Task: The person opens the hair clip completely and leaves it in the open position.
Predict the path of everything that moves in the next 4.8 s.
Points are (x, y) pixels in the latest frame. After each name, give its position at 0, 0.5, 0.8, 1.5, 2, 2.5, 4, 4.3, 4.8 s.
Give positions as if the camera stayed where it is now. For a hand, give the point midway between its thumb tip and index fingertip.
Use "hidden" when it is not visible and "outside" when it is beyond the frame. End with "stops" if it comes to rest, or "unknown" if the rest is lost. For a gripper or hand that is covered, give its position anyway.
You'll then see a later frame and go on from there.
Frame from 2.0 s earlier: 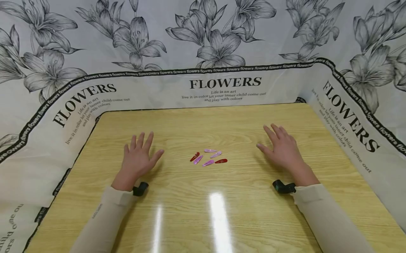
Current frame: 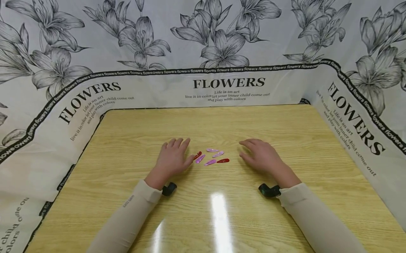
left hand: (198, 147) (206, 151) (209, 154) (218, 157) (220, 158) (222, 159) (222, 161) (223, 161) (224, 157)
right hand: (246, 148) (242, 151) (239, 154) (236, 157) (235, 158) (234, 159) (232, 162) (230, 162) (230, 158)

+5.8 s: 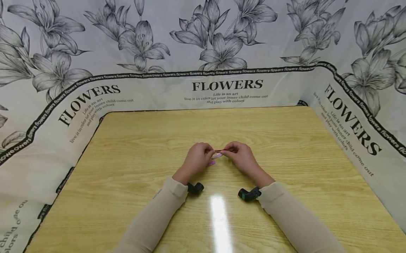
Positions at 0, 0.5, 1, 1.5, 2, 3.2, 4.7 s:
red snap hair clip: (218, 150) (219, 150) (219, 150) (221, 149) (221, 150) (224, 157) (226, 163)
left hand: (221, 152) (221, 152) (221, 152) (223, 153) (223, 152) (225, 159) (225, 164)
right hand: (228, 151) (229, 151) (230, 150) (232, 149) (231, 150) (235, 156) (237, 163)

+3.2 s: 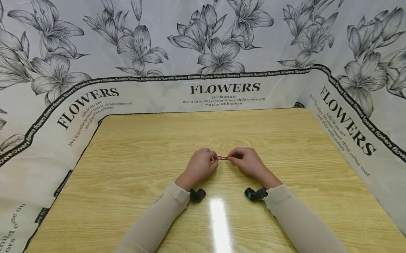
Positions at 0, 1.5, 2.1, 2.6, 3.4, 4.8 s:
left hand: (223, 160) (224, 166) (223, 166) (223, 164) (213, 161) (209, 167)
right hand: (234, 157) (235, 164) (235, 164) (233, 162) (225, 160) (217, 164)

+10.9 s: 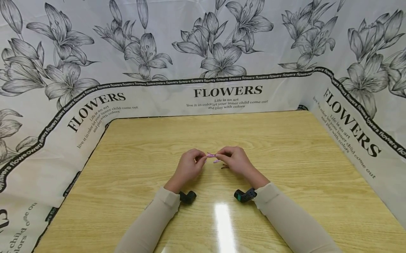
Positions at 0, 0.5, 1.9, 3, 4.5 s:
purple snap hair clip: (211, 155) (211, 159) (212, 165) (212, 166) (210, 168)
left hand: (213, 158) (213, 161) (214, 167) (215, 169) (204, 166)
right hand: (222, 155) (221, 159) (222, 164) (222, 165) (214, 160)

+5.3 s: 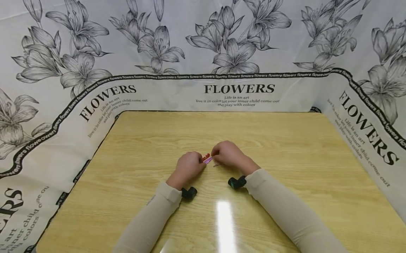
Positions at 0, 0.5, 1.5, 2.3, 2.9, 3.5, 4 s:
left hand: (210, 165) (210, 164) (209, 164) (210, 163) (210, 161) (211, 157) (213, 155)

